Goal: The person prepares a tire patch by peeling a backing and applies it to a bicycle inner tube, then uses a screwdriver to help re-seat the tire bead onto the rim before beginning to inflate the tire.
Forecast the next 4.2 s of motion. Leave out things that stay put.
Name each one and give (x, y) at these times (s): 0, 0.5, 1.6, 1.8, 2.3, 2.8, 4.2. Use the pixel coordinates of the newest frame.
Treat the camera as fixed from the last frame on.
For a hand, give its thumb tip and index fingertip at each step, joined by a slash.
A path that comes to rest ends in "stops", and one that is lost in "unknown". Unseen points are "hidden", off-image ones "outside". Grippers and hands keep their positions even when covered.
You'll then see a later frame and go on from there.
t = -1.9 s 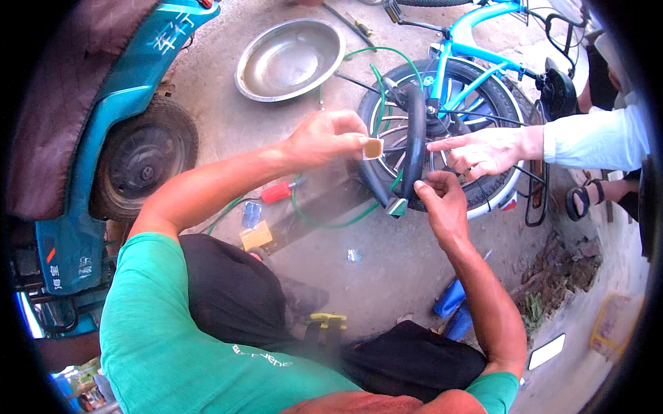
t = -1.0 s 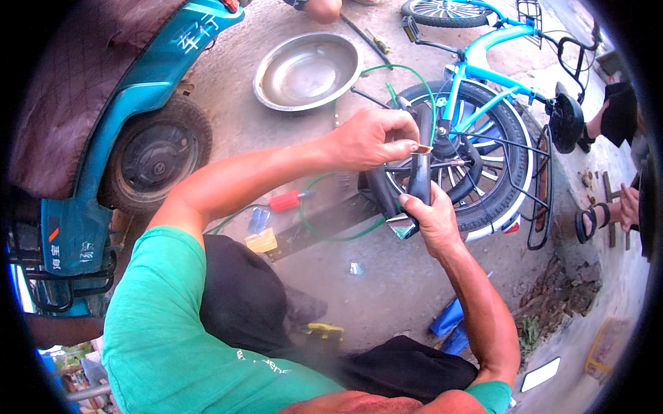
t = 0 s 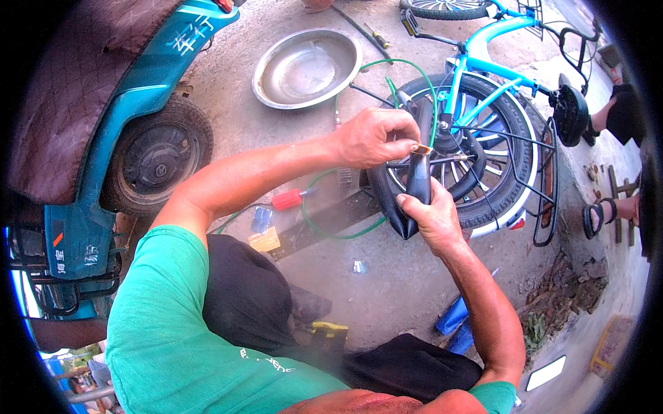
small tire patch: (422, 150) (421, 148) (421, 159) (421, 160) (419, 164) (418, 170) (424, 164)
black bicycle inner tube: (418, 173) (418, 173) (418, 178) (418, 179) (416, 183) (415, 187) (420, 181)
left hand: (410, 148)/(415, 143) (409, 147)/(414, 142) (406, 167)/(411, 160) (404, 168)/(409, 161) (403, 172)/(406, 166) (401, 179)/(406, 171) (431, 158)/(428, 166)

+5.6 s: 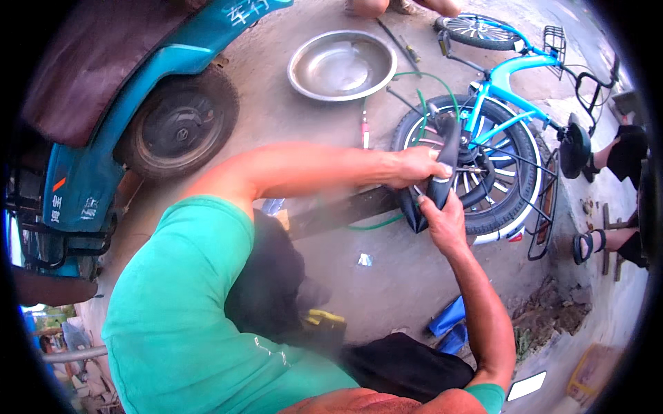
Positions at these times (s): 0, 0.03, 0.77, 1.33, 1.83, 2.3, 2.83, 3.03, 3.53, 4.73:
small tire patch: (442, 175) (443, 175) (442, 166) (451, 153) (443, 134) (447, 150) (461, 139) (477, 125) (478, 118) (478, 117)
black bicycle inner tube: (438, 188) (438, 189) (436, 180) (447, 169) (437, 156) (436, 174) (454, 164) (462, 159) (459, 156) (450, 159)
left hand: (451, 168)/(450, 176) (450, 169)/(449, 176) (448, 153)/(444, 167) (448, 142)/(448, 156) (430, 122)/(415, 117) (427, 147)/(426, 141) (465, 128)/(458, 128) (477, 116)/(474, 114) (474, 112)/(466, 114) (467, 104)/(456, 107)
right hand: (422, 194)/(427, 184) (421, 194)/(425, 184) (438, 175)/(423, 178) (451, 157)/(443, 164) (449, 141)/(448, 140) (452, 157)/(451, 154) (471, 143)/(472, 141) (484, 125)/(489, 125) (486, 114)/(492, 109) (472, 120)/(488, 129)

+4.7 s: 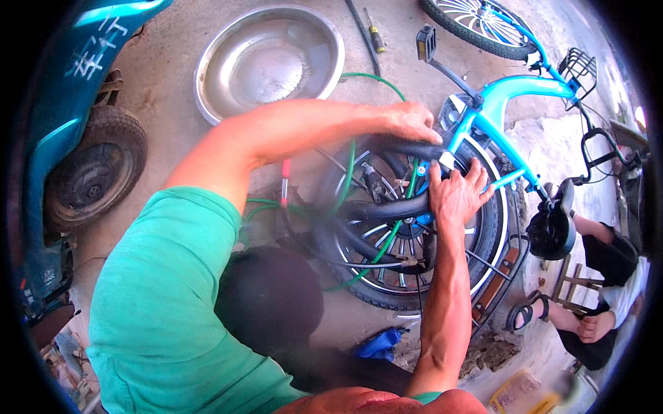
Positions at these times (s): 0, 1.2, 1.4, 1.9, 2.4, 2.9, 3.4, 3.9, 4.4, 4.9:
small tire patch: (446, 160) hidden hidden (441, 173) (451, 160) (446, 162) hidden hidden hidden hidden
yellow-handled screwdriver: (375, 36) (378, 48) (393, 48) (435, 146) (445, 140) (461, 129) (466, 155) (482, 157) (470, 161) (476, 152)
left hand: (437, 138)/(421, 131) (388, 43)/(385, 46) (395, 49)/(398, 50) (428, 173)/(424, 158) (441, 161)/(439, 153) (461, 150)/(464, 133) (469, 158)/(472, 140) (474, 170)/(480, 152) (460, 168)/(460, 151) (471, 164)/(475, 145)

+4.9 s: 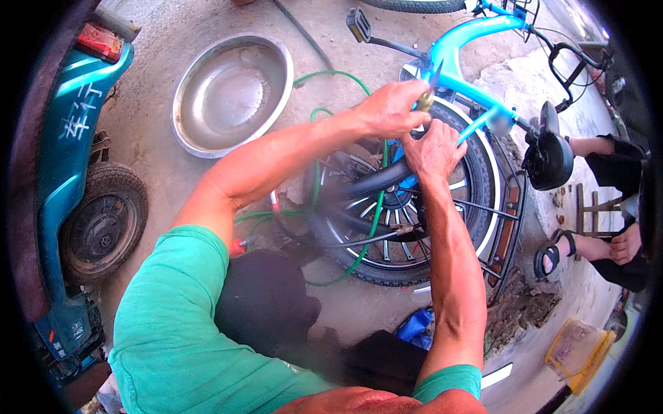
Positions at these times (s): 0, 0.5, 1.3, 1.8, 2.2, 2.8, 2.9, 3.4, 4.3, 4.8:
yellow-handled screwdriver: (426, 98) (425, 89) (417, 97) (446, 84) (434, 103) (436, 109) (448, 98) (443, 110) (416, 80) (385, 91)
left hand: (431, 114)/(430, 96) (432, 107)/(423, 94) (424, 110)/(421, 91) (447, 106)/(445, 86) (441, 112)/(439, 92) (440, 121)/(442, 104) (441, 125)/(442, 107) (440, 126)/(442, 111) (421, 100)/(422, 93) (399, 105)/(400, 101)
right hand: (405, 128)/(429, 127) (404, 130)/(426, 127) (407, 131)/(426, 131) (407, 129)/(427, 128) (405, 127)/(435, 115) (405, 127)/(440, 109) (407, 128)/(439, 109) (403, 130)/(439, 110) (404, 132)/(432, 118) (412, 129)/(430, 121)

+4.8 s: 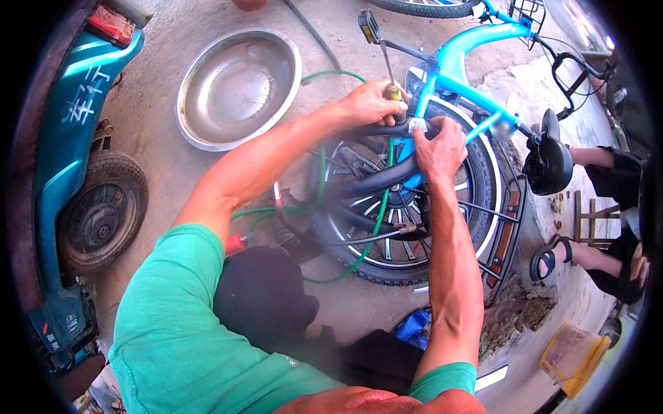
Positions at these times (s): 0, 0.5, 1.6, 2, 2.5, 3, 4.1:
yellow-handled screwdriver: (393, 91) (400, 94) (409, 88) (408, 85) (417, 96) (437, 107) (230, 204)
left hand: (406, 106)/(406, 102) (413, 109)/(415, 104) (424, 106)/(417, 101) (423, 113)/(419, 105) (426, 124)/(429, 115) (438, 127)/(439, 116) (244, 220)/(243, 213)
right hand: (417, 130)/(435, 122) (410, 133)/(430, 126) (405, 140)/(426, 130) (405, 143)/(423, 135) (407, 146)/(424, 134) (406, 145)/(429, 128) (432, 127)/(442, 115)

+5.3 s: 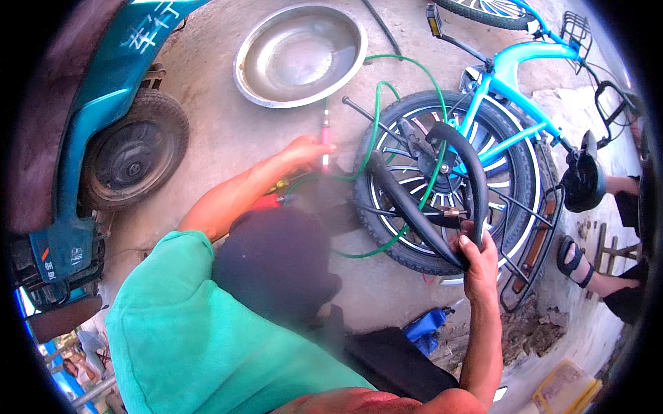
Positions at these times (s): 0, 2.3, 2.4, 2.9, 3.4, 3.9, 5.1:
black bicycle inner tube: (474, 197) (440, 244) (440, 243) (440, 245) (433, 164) (346, 78) (332, 87)
left hand: (334, 148)/(323, 154) (332, 142)/(322, 152) (333, 142)/(322, 152) (331, 143)/(320, 151) (368, 201)/(390, 172) (346, 98)/(360, 104) (339, 98)/(359, 99)
right hand: (463, 236)/(464, 225) (461, 206)/(449, 187) (460, 206)/(448, 186) (458, 206)/(445, 186) (466, 101)/(446, 108) (421, 171)/(421, 157) (398, 215)/(404, 197)

